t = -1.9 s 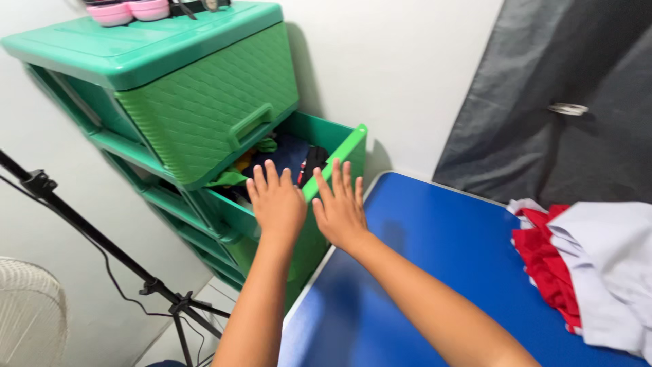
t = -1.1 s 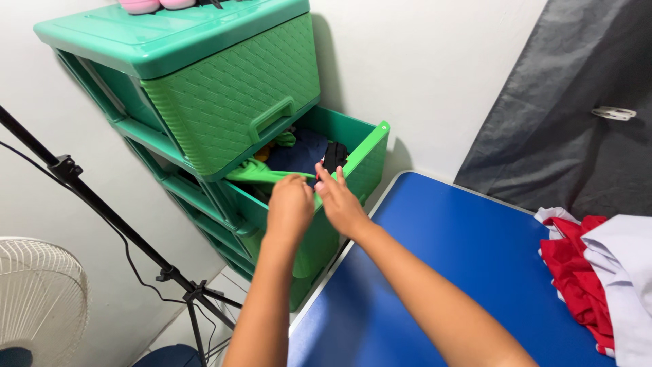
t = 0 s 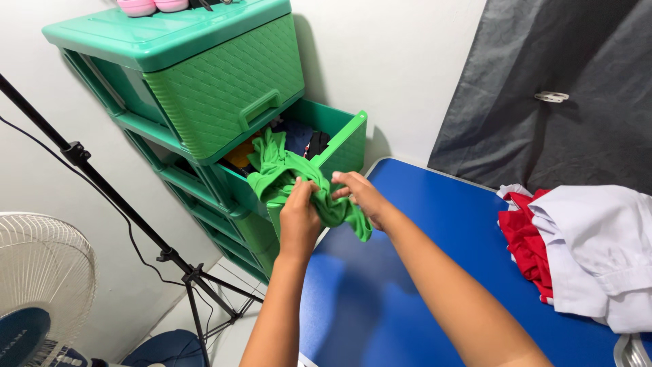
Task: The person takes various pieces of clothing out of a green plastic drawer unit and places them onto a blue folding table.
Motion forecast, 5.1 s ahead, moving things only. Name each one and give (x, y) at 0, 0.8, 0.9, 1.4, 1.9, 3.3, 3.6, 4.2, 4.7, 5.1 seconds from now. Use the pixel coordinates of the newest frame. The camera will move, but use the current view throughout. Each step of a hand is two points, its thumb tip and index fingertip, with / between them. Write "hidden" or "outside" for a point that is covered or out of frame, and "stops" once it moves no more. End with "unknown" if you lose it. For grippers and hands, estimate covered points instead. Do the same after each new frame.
bright green shirt: (297, 179) (333, 195) (340, 200) (381, 226) (397, 218) (485, 187) (483, 200) stops
left hand: (309, 200)/(316, 188) (337, 209)/(335, 203) (340, 211)/(339, 212) (360, 237)/(350, 223) (373, 246)/(364, 229) (378, 249)/(369, 231) (377, 249)/(368, 230) (361, 233)/(356, 217) (340, 195)/(337, 186) (296, 161)/(292, 138)
right hand: (338, 175)/(333, 183) (367, 198)/(357, 196) (366, 200)/(356, 191) (381, 220)/(390, 202) (381, 241)/(372, 227) (468, 200)/(467, 191) (450, 205)/(448, 197) (364, 233)/(362, 212) (340, 165)/(341, 143) (295, 152)/(295, 132)

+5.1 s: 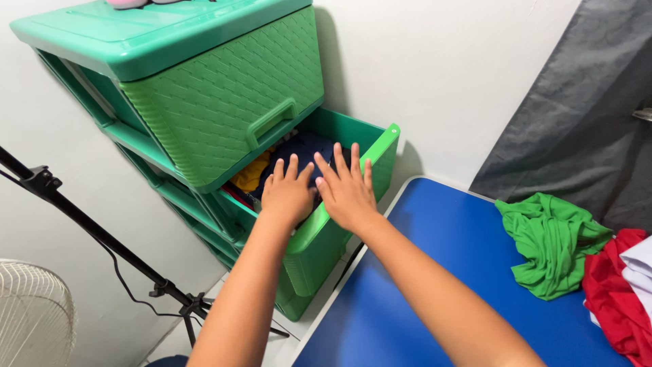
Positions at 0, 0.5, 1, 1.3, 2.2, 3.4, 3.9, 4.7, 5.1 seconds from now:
navy and black clothes bundle: (303, 152) (303, 152) (304, 159) (313, 158) (421, 188) (420, 318) (413, 313) (466, 263) (595, 223)
left hand: (318, 190)/(312, 161) (334, 202)/(351, 172) (323, 190)/(328, 172) (308, 168)/(317, 163) (449, 254)/(465, 239) (375, 311)/(375, 293) (422, 329)/(393, 299) (525, 344)/(503, 304) outside
right hand: (319, 182)/(318, 155) (317, 189)/(316, 167) (319, 190)/(322, 162) (319, 193)/(333, 148) (408, 261)/(486, 203) (474, 351)/(482, 325) (464, 348)/(524, 303) (556, 366)/(605, 314) outside

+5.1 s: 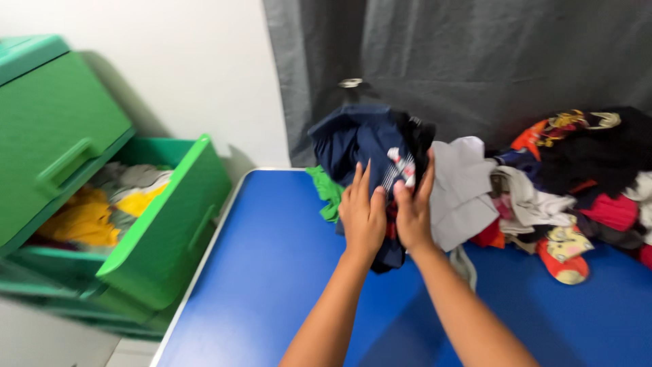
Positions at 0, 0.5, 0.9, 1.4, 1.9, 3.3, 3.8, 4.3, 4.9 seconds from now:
navy and black clothes bundle: (372, 163) (512, 119) (502, 150) (502, 150) (502, 150) hidden hidden hidden hidden
yellow and white shirt: (141, 192) (141, 192) (141, 192) (141, 192) (141, 192) (141, 192) (141, 192) (141, 193) (119, 189)
left hand: (380, 189)/(370, 163) (499, 150)/(495, 122) (472, 166)/(465, 143) (382, 147)/(377, 122) (217, 180)/(203, 153) (144, 247)/(139, 195) (133, 252)/(153, 202) (134, 234)/(140, 209) (124, 213)/(115, 196)
right hand: (399, 184)/(429, 152) (519, 134)/(549, 115) (484, 158)/(505, 134) (386, 149)/(388, 119) (221, 181)/(213, 151) (138, 217)/(132, 194) (137, 217)/(131, 194) (131, 216)/(130, 184) (112, 232)/(134, 173)

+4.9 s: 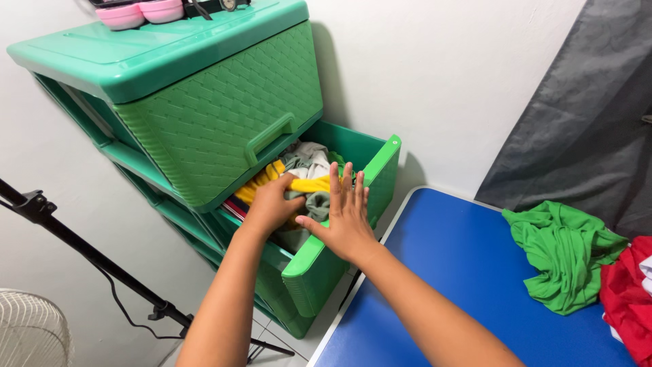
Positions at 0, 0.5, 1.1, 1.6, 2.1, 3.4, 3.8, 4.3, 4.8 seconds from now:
yellow and white shirt: (313, 175) (308, 162) (312, 180) (322, 190) (343, 258) (380, 200) (371, 290) (366, 293) (391, 310)
golden yellow shirt: (259, 181) (259, 181) (259, 181) (259, 181) (259, 181) (259, 181) (259, 181) (266, 181) (273, 177)
left hand: (304, 200)/(299, 178) (285, 148)/(280, 148) (303, 178)/(298, 183) (292, 159)/(301, 167) (328, 240)/(329, 234) (309, 213)/(284, 196) (311, 226)/(302, 212) (290, 195)/(270, 184) (289, 185)/(282, 172)
right hand: (298, 221)/(336, 164) (298, 224)/(340, 165) (304, 224)/(339, 168) (355, 191)/(354, 158) (323, 210)/(334, 184) (425, 116)/(425, 116) (327, 203)/(327, 184) (322, 217)/(326, 201) (324, 216)/(328, 199)

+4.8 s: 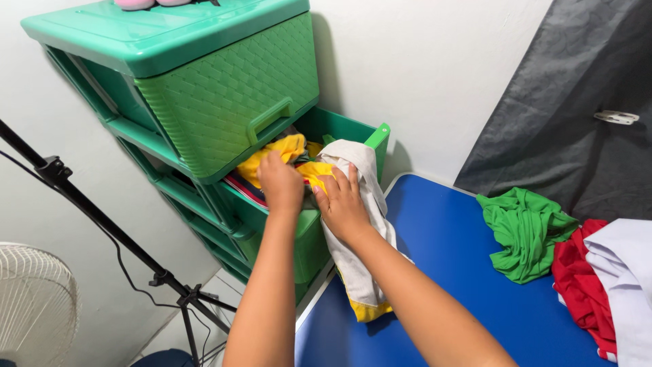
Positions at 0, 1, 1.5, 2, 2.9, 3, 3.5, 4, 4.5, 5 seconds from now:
yellow and white shirt: (361, 224) (361, 224) (361, 224) (389, 279) (520, 233) stops
golden yellow shirt: (270, 156) (303, 211) (314, 216) (323, 192) (466, 231) (461, 242) stops
grey-green garment: (308, 196) (308, 196) (308, 196) (308, 196) (308, 196) (308, 196) (285, 176) (294, 178) (349, 221) (335, 213)
red garment: (319, 171) (319, 171) (319, 171) (319, 171) (319, 171) (319, 171) (319, 171) (319, 171) (387, 220) (373, 248)
left hand: (285, 162)/(279, 151) (359, 283)/(368, 261) (304, 196)/(294, 192) (334, 185)/(332, 179) (382, 197)/(379, 175) (357, 188)/(339, 163) (310, 185)/(297, 189) (292, 167)/(284, 166) (383, 211)/(365, 210) (336, 217)/(331, 193)
right hand: (317, 191)/(321, 177) (329, 165)/(329, 164) (328, 189)/(332, 182) (349, 178)/(347, 179) (426, 221)/(434, 198) (400, 233)/(406, 207) (372, 263)/(376, 235) (375, 261)/(381, 233) (379, 260)/(387, 232) (369, 276)/(364, 244)

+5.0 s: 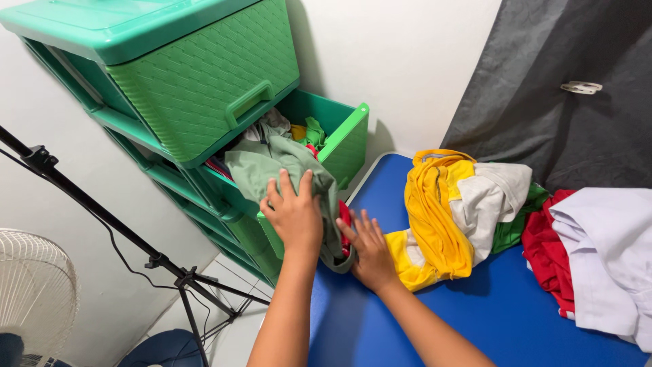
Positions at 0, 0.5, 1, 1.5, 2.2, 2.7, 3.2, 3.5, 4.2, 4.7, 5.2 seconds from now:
grey-green garment: (293, 181) (305, 185) (319, 198) (329, 213) (349, 229) (351, 244) (348, 247) (348, 248) (362, 258) (353, 269) (355, 267)
red garment: (344, 219) (360, 233) (291, 181) (291, 181) (291, 181) (291, 181) (298, 188) (300, 190) (297, 208) (315, 218) (312, 246)
left hand: (313, 194)/(306, 170) (321, 211)/(329, 194) (354, 250)/(350, 234) (341, 245)/(302, 230) (345, 257)/(346, 243) (337, 241)/(329, 221) (330, 238)/(322, 224) (329, 244)/(330, 230) (356, 263)/(358, 255) (341, 241)/(334, 240) (335, 241)/(331, 239)
right hand: (349, 249)/(342, 219) (352, 251)/(374, 212) (354, 247)/(348, 226) (356, 253)/(355, 246) (356, 255)/(345, 231) (358, 250)/(354, 230) (355, 253)/(350, 229) (356, 252)/(352, 225) (348, 254)/(359, 239) (355, 260)/(355, 230) (356, 265)/(352, 232)

